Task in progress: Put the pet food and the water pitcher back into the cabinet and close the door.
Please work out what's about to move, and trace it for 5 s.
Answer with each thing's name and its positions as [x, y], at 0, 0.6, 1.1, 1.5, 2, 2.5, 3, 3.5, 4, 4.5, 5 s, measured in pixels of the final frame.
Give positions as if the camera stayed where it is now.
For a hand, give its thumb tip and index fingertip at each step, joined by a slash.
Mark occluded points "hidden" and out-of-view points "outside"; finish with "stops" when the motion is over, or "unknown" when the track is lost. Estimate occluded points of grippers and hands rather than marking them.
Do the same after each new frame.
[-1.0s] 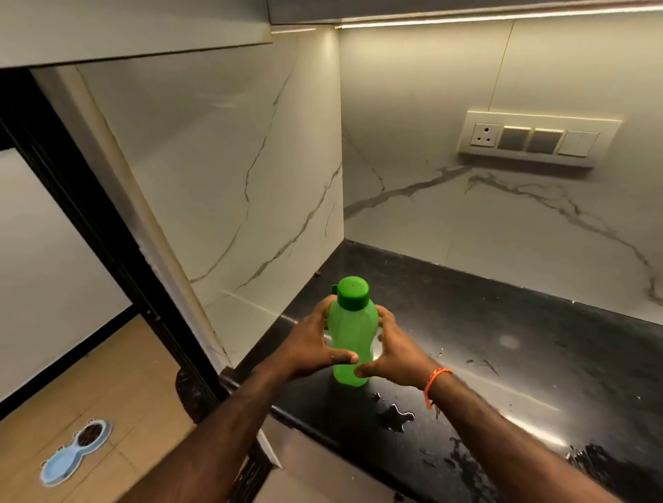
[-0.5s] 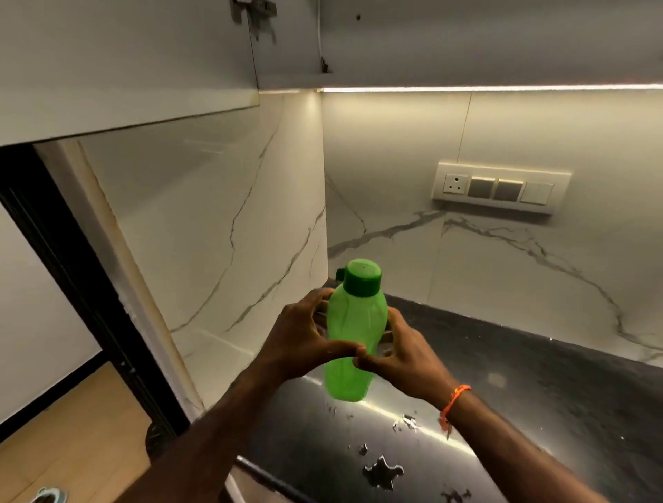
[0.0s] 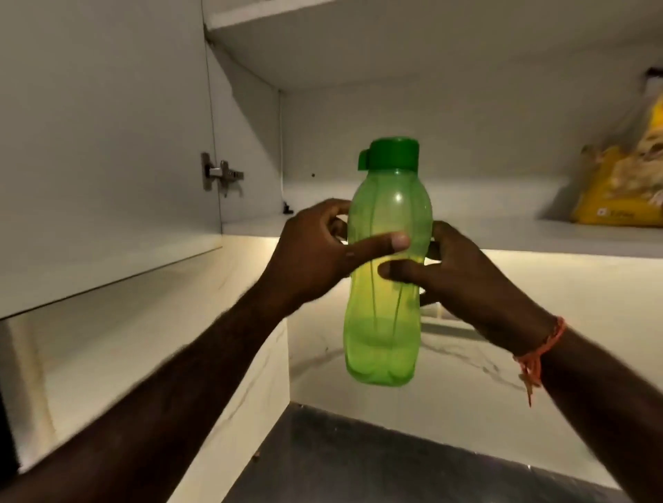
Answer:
green plastic water bottle: [386, 261] [441, 129] [432, 151] [452, 135] stops
left hand: [401, 236]/[369, 209] [436, 105]/[422, 117] [420, 150]/[397, 139] [471, 125]/[436, 113] outside unknown
right hand: [379, 267]/[399, 227] [420, 131]/[426, 128] [409, 159]/[426, 149] [451, 166]/[495, 126] outside unknown

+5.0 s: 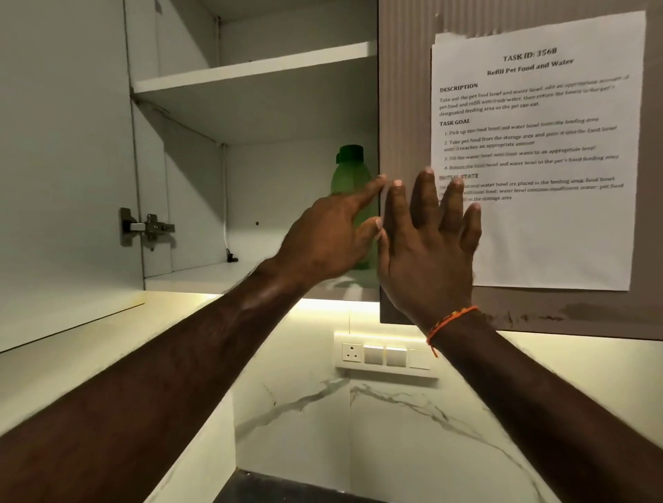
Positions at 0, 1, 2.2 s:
cabinet door with small paper label: [64, 164] outside [180, 143]
right hand: [383, 228]/[406, 181] outside [208, 324]/[219, 276]

